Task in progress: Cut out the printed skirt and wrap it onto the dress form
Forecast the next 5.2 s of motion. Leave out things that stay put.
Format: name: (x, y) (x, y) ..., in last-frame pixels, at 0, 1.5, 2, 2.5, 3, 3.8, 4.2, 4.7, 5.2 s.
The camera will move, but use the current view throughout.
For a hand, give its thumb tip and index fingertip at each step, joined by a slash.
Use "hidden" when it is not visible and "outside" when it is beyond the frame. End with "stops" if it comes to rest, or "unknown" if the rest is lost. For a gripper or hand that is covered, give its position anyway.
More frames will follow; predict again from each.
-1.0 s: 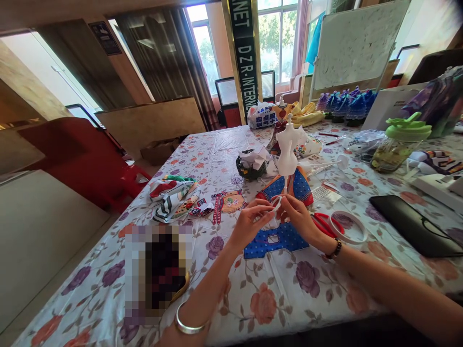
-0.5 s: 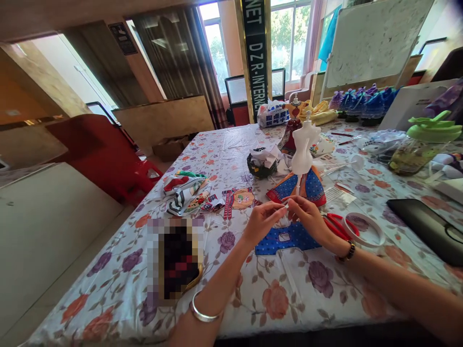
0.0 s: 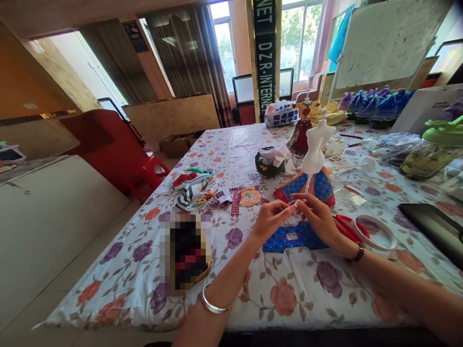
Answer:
small white tape roll: (290, 207) (288, 203) (290, 205) (286, 198) (283, 199) (280, 199) stops
left hand: (295, 208)/(294, 215) (297, 212)/(287, 196) (295, 210)/(284, 209) (289, 202)/(290, 204) (289, 205)/(289, 205) (288, 205)/(288, 206) stops
right hand: (298, 203)/(291, 199) (300, 207)/(298, 209) (304, 198)/(300, 199) (304, 197)/(298, 195) (299, 199)/(296, 199) (296, 205)/(298, 205) (295, 205)/(295, 207) (293, 211)/(292, 211) (288, 213)/(289, 216)

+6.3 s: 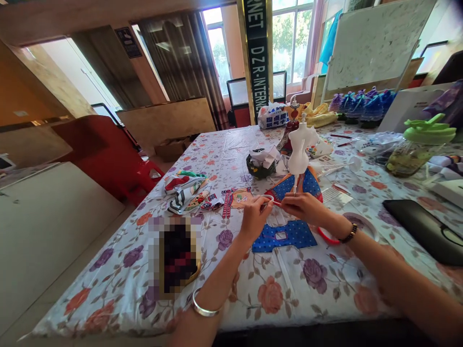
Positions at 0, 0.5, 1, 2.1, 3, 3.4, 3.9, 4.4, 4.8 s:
small white tape roll: (266, 200) hidden hidden hidden hidden hidden hidden hidden (206, 226)
short white tape strip: (278, 203) (296, 214) hidden hidden hidden hidden hidden (289, 205) (288, 206)
red patterned trim strip: (226, 201) (226, 201) (226, 201) (226, 201) (224, 202) (220, 210) (225, 205) (226, 194) (231, 191)
left hand: (272, 202)/(274, 206) (292, 218)/(290, 222) (281, 211)/(281, 213) (231, 202)/(225, 208) (221, 218)/(220, 217) (211, 222)/(212, 215) (222, 215)/(220, 217) (229, 198)/(225, 191) (231, 191)/(229, 184)
right hand: (282, 208)/(284, 213) (301, 217)/(310, 225) (293, 214)/(296, 220) (298, 202)/(304, 214) (300, 219)/(299, 213) (304, 223)/(293, 214) (303, 225)/(291, 214) (301, 224)/(289, 216) (298, 224)/(289, 217)

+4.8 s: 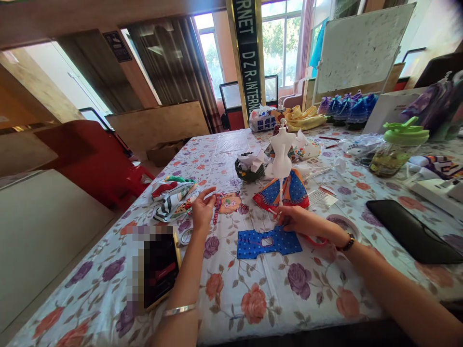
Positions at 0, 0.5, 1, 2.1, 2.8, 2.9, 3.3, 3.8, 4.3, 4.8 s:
blue polka-dot bodice cutout: (268, 243) (268, 243) (268, 243) (261, 252) stops
short white tape strip: (274, 211) (273, 212) (272, 214) hidden (269, 230) stops
left hand: (217, 197)/(215, 190) (216, 206)/(214, 200) (220, 205)/(221, 199) (267, 241)/(262, 241) (269, 224)/(268, 230) (269, 226)/(267, 230) (270, 228)/(269, 232) (272, 226)/(270, 231) (269, 226)/(268, 230) (268, 228)/(268, 227)
right hand: (285, 229)/(275, 222) (285, 229)/(271, 220) (282, 230)/(274, 224) (274, 215)/(282, 228) (273, 224)/(286, 234) (273, 224)/(286, 233) (272, 224)/(282, 236) (272, 219)/(283, 231) (273, 220)/(280, 227) (277, 223)/(284, 231)

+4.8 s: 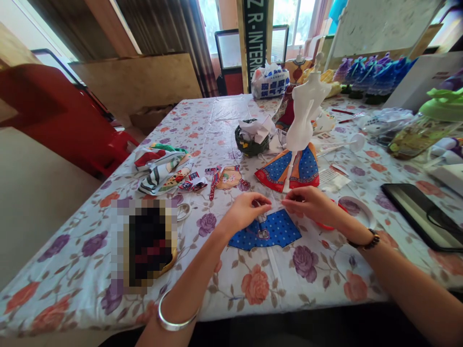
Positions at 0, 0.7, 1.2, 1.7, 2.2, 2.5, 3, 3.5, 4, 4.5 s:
left hand: (272, 208)/(271, 206) (268, 225)/(268, 213) (268, 225)/(268, 213) (268, 226)/(268, 214) (268, 225)/(268, 213) (268, 225)/(268, 214) (269, 224)/(271, 214) (269, 224)/(271, 214) (273, 214)/(271, 215) (277, 214)/(269, 212)
right hand: (283, 203)/(290, 212) (277, 209)/(285, 216) stops

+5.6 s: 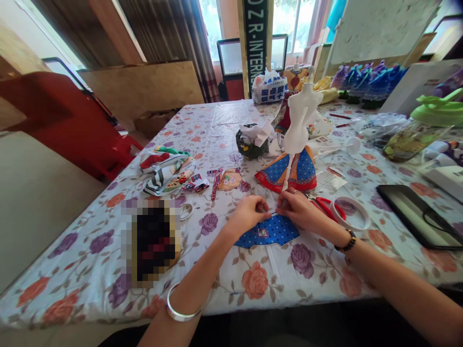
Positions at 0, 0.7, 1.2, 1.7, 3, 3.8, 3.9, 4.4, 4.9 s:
blue polka-dot bodice cutout: (265, 231) (265, 229) (266, 216) (265, 212) (267, 208) (269, 207) (268, 208) (251, 207) (253, 213)
short white tape strip: (273, 214) (272, 210) (274, 198) (276, 190) (275, 192) (280, 191) (280, 190) (286, 179) hidden
left hand: (273, 217)/(268, 212) (272, 206)/(270, 211) (276, 201)/(274, 202) (277, 196)/(272, 196) (275, 198)/(275, 195) (273, 197)/(272, 195) (271, 196)/(270, 194) (257, 189)/(256, 186) (260, 199)/(260, 194)
right hand: (279, 209)/(278, 206) (277, 210)/(277, 210) (282, 194)/(281, 197) (282, 194)/(277, 192) (280, 196)/(274, 198) (283, 192)/(280, 196) (285, 190)/(280, 194) (293, 182)/(287, 185) (244, 134)/(245, 137)

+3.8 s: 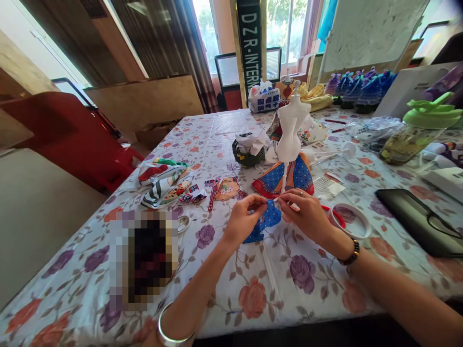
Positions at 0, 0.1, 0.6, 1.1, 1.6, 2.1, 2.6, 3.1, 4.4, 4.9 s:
blue polka-dot bodice cutout: (265, 219) (264, 220) (243, 225) (239, 233) (224, 231) (186, 223) (206, 234) (242, 245) (235, 255) (235, 255)
short white tape strip: (276, 200) (277, 200) (282, 189) hidden hidden hidden hidden hidden hidden hidden
left hand: (269, 207)/(269, 205) (268, 206)/(267, 204) (254, 199)/(252, 197) (257, 210)/(257, 204) (253, 207)/(252, 200) (234, 197)/(233, 190) (240, 202)/(243, 197) (242, 233)/(249, 213) unknown
right hand: (280, 202)/(277, 205) (281, 200)/(277, 204) (289, 191)/(283, 194) (238, 146)/(240, 148) (241, 143)/(246, 139) (226, 146)/(229, 156) (251, 202)/(249, 204) (278, 217)/(276, 215) (206, 217)/(199, 216) (185, 236)/(180, 227)

